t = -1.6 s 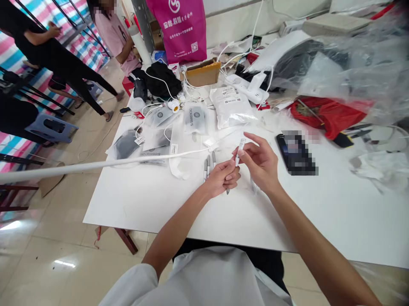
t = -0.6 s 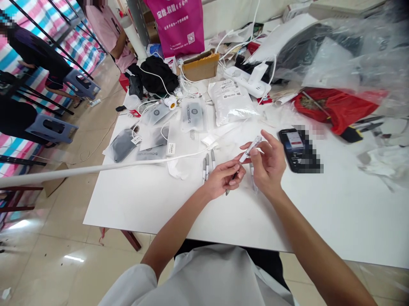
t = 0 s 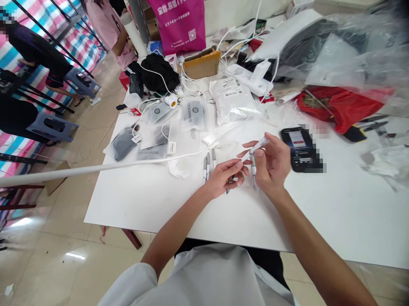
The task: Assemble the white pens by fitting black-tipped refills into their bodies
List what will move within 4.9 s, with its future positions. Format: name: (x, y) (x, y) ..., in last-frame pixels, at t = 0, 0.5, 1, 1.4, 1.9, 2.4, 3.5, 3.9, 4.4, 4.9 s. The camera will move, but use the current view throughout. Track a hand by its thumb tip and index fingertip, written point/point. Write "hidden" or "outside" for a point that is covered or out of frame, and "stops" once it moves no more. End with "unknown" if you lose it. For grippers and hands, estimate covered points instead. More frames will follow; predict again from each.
white pen barrel: (257, 147) (275, 143) (272, 150) (261, 155) (280, 155) (270, 153) (258, 163) (263, 161) stops
left hand: (244, 162)/(250, 167) (244, 162)/(252, 165) (244, 162)/(251, 165) (243, 163)/(245, 170) (237, 158)/(243, 161) (238, 159)/(245, 162) (248, 168)/(250, 172) (244, 161)/(246, 168) (245, 162)/(254, 168) (248, 165)/(252, 174)
right hand: (257, 154)/(264, 135) (277, 142)/(283, 129) (255, 147)/(253, 151) (242, 156)/(245, 157) (269, 150)/(272, 162) (259, 148)/(262, 159) (242, 163)/(242, 163) (245, 160)/(248, 163) (251, 154)/(251, 159) (252, 155)/(251, 159)

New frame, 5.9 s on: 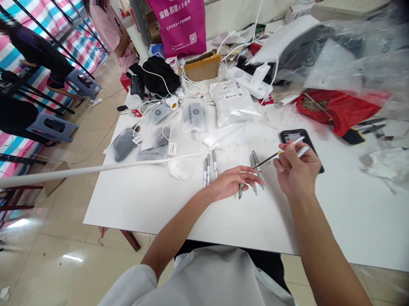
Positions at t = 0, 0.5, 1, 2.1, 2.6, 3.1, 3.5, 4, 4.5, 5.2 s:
white pen barrel: (302, 151) (307, 150) (314, 156) (263, 164) (261, 167) (289, 180) (264, 202) (271, 210) stops
grey pen grip section: (241, 189) (241, 173) (238, 174) (229, 173) hidden hidden hidden hidden hidden (225, 189)
black-tipped pen refill: (277, 154) (282, 153) (280, 158) (247, 162) (243, 163) (234, 161) (245, 177) (239, 192) (231, 193) (242, 192)
left hand: (252, 180)/(257, 174) (252, 178)/(252, 170) (249, 175)/(251, 172) (244, 169)/(246, 167) (240, 168)/(241, 171) (235, 164)/(239, 168) (251, 179)/(243, 185) (244, 200)/(238, 196) (232, 195)/(227, 200) (246, 189)/(242, 192)
right hand: (286, 144)/(288, 145) (298, 142)/(295, 144) (293, 146)/(296, 149) (246, 165)/(247, 161) (240, 166)/(241, 160) (257, 180)/(267, 175) (250, 208)/(258, 198) (265, 207)/(260, 203) (263, 207)/(261, 203) (261, 205)/(258, 202)

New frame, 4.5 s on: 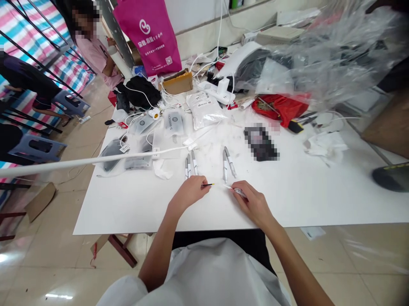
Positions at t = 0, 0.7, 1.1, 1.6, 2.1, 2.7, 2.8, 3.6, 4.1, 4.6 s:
white pen barrel: (240, 193) (238, 191) (211, 183) (196, 132) (211, 93) (218, 83) (218, 84) (223, 94) (225, 100) (220, 112)
grey pen grip section: hidden (199, 179) (184, 178) hidden hidden (206, 115) (206, 116) (205, 116) (198, 108) (181, 102)
black-tipped pen refill: (209, 184) (213, 180) (195, 176) (184, 143) (203, 104) (209, 96) (211, 95) (210, 96) (213, 95) (204, 99)
left hand: (210, 186)/(206, 191) (214, 176)/(214, 180) (197, 175)/(198, 179) (187, 147)/(195, 159) (207, 107)/(213, 127) (210, 98)/(206, 112) (211, 99)/(206, 113) (210, 101)/(207, 113) (208, 108)/(209, 102) (190, 102)/(190, 96)
right hand: (234, 192)/(231, 189) (229, 189)/(226, 186) (203, 183)/(200, 181) (186, 131)/(189, 132) (197, 84)/(200, 94) (207, 73)/(210, 83) (211, 71)/(212, 81) (210, 74)/(214, 82) (219, 71)/(222, 83) (220, 87)/(220, 95)

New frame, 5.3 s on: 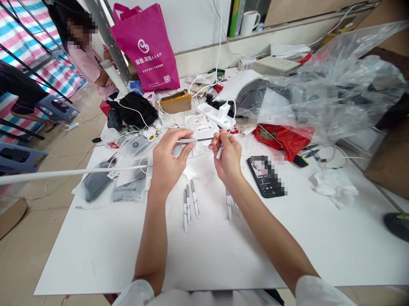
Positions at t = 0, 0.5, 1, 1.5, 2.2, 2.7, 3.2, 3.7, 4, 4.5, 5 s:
white pen barrel: (220, 152) (212, 158) (213, 157) (226, 152) (234, 149) (229, 151) (226, 153) (227, 153) (231, 152) (236, 130) (236, 130)
grey pen grip section: (187, 141) (181, 132) (178, 132) (168, 139) (167, 142) (170, 141) (178, 138) (183, 138) (198, 144) (203, 156) (205, 155)
black-tipped pen refill: (207, 139) (202, 141) (203, 139) (210, 133) (214, 130) (211, 134) (210, 135) (212, 134) (219, 137) (219, 140) (220, 140)
left hand: (198, 143)/(196, 135) (191, 133)/(186, 129) (186, 131)/(179, 129) (185, 133)/(180, 130) (192, 132)/(189, 131) (154, 121)/(178, 120) (154, 127)/(180, 117) (172, 123)/(193, 121) (210, 143)/(208, 136) (218, 152)/(217, 151) (219, 151)/(219, 150)
right hand: (222, 124)/(221, 133) (211, 134)/(214, 140) (214, 132)/(216, 139) (233, 120)/(230, 131) (247, 116)/(242, 125) (240, 121)/(235, 129) (239, 121)/(233, 128) (239, 122)/(233, 127) (235, 119)/(234, 124) (227, 122)/(225, 127) (226, 122)/(224, 127)

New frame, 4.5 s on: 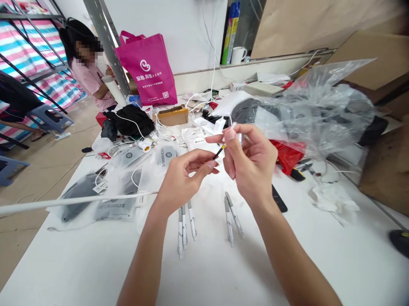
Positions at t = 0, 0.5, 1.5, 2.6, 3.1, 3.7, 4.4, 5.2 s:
white pen barrel: (240, 139) (240, 139) (231, 145) (259, 135) (241, 141) (226, 142) (219, 134) (201, 129)
grey pen grip section: (203, 167) (206, 166) hidden hidden hidden (212, 163) (211, 159) (199, 161)
black-tipped pen refill: (221, 150) (222, 150) (217, 145) (230, 154) hidden hidden hidden hidden
left hand: (220, 163)/(218, 161) (221, 162)/(221, 161) (221, 147)/(219, 155) (233, 157)/(231, 167) (232, 158)/(231, 168) (231, 164)/(229, 155) (217, 153)/(220, 152) (208, 153)/(207, 148)
right hand: (231, 130)/(227, 136) (231, 130)/(226, 136) (222, 138)/(215, 141) (280, 120)/(257, 119) (247, 129)/(232, 128) (219, 145)/(213, 146) (212, 151)/(209, 153) (248, 173)/(249, 160)

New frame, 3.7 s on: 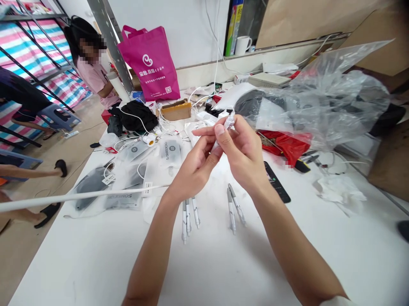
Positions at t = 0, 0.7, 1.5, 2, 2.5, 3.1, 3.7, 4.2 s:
white pen barrel: (226, 127) (219, 119) (202, 115) (226, 124) (230, 127) (246, 135) (258, 141) (257, 140)
grey pen grip section: (213, 150) (212, 146) (201, 146) (214, 158) (220, 157) (228, 162) (235, 166) (234, 163)
left hand: (231, 149)/(230, 142) (218, 139)/(221, 139) (209, 138)/(208, 134) (230, 155)/(237, 170) (224, 145)/(245, 158) (235, 154)/(242, 167) (239, 156)/(246, 176) (249, 163)/(247, 172)
right hand: (219, 128)/(214, 133) (212, 134)/(210, 139) (248, 160)/(249, 147) (269, 222)/(280, 209) (268, 217)/(285, 192) (268, 218)/(285, 192) (268, 219)/(269, 203) (268, 216)/(281, 193)

